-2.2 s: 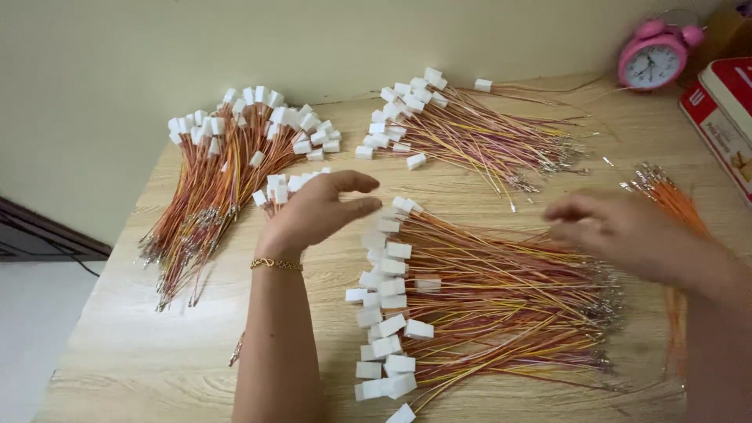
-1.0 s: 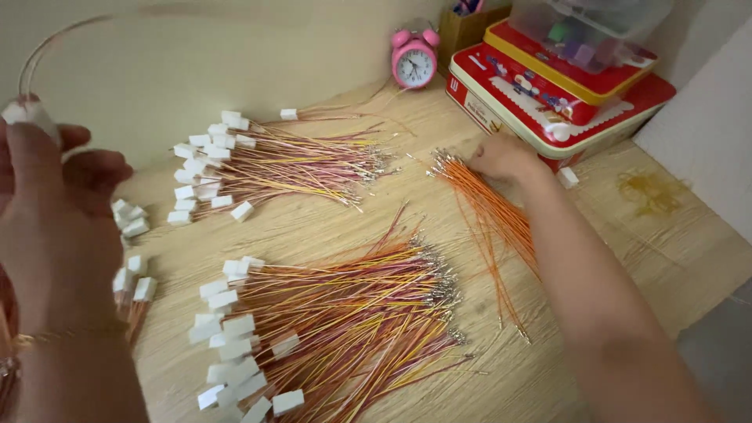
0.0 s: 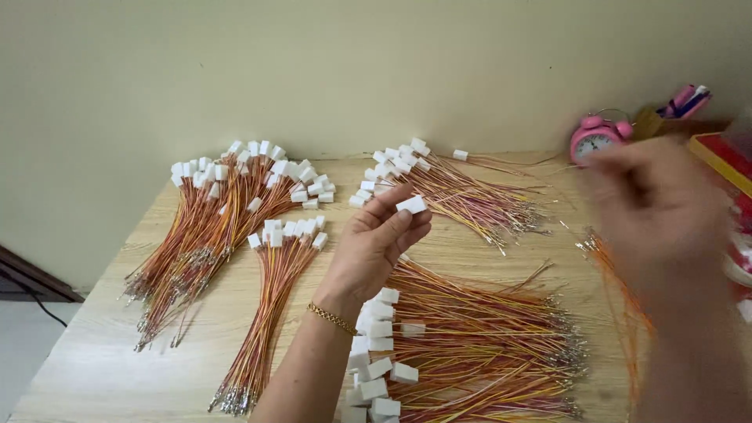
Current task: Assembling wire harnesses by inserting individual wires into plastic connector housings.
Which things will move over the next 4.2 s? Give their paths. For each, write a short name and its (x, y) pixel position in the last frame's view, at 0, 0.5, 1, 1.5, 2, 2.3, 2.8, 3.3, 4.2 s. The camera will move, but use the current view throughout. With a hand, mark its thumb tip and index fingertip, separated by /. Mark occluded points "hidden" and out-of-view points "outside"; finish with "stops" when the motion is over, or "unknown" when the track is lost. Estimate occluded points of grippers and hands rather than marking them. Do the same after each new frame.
white connector housing with wires: (411, 206) (417, 209) (419, 211) (421, 211) (421, 212) (428, 220) (427, 224) (430, 227) (390, 251)
orange wire with metal terminal: hidden (459, 216) (462, 215) (459, 216) (451, 220) (454, 225) (454, 229) (451, 233) hidden
left hand: (403, 214)/(409, 190) (408, 216)/(420, 194) (409, 216)/(421, 195) (410, 216)/(421, 197) (412, 218)/(421, 198) (419, 225)/(427, 203) (422, 227)/(428, 206) (425, 230)/(432, 209) (377, 246)/(392, 237)
right hand: (592, 169)/(599, 163) (476, 219)/(475, 211) (478, 219)/(479, 216) (474, 219)/(480, 220) (464, 227)/(464, 221) (466, 228)/(465, 227) (463, 227)/(465, 237) (457, 233)/(458, 242) (553, 268)/(549, 266)

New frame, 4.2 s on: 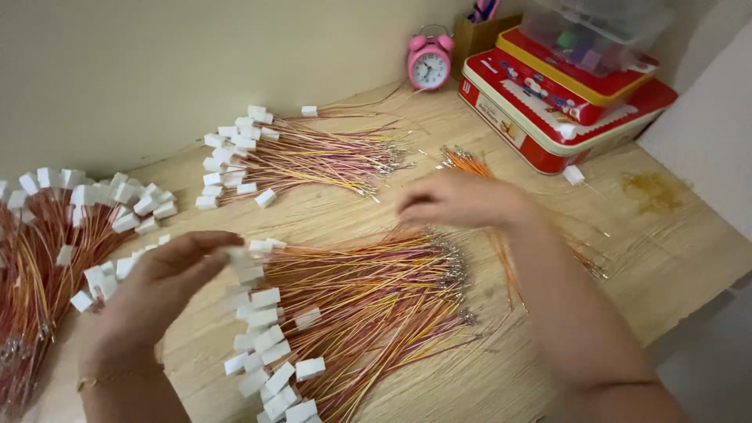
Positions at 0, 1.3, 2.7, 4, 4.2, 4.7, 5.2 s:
white connector housing with wires: (266, 199) (250, 187) (249, 211) (254, 212) (254, 212) (257, 216) (269, 218)
left hand: (218, 259)/(237, 240) (254, 197)/(247, 189) (225, 222)/(235, 194) (234, 222)/(240, 197) (233, 221)/(239, 198) (240, 225)/(243, 201) (253, 227)/(254, 203)
right hand: (403, 210)/(403, 208) (432, 80)/(434, 77) (298, 217)/(293, 209) (300, 209)/(302, 208) (301, 207)/(306, 207) (292, 213)/(296, 210) (287, 222)/(287, 219)

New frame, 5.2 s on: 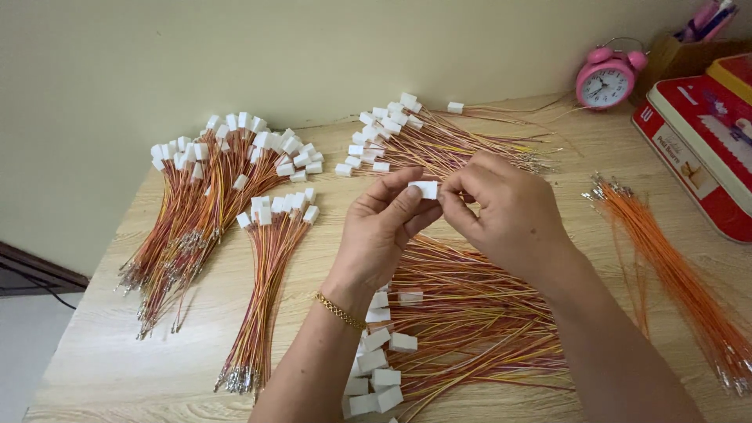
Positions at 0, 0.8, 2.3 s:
white connector housing with wires: (424, 189) (369, 233) hidden
left hand: (413, 193)/(418, 173) (357, 218)/(365, 209) (376, 49)/(375, 37)
right hand: (448, 196)/(449, 193) (516, 239)/(507, 235) (660, 203)/(664, 202)

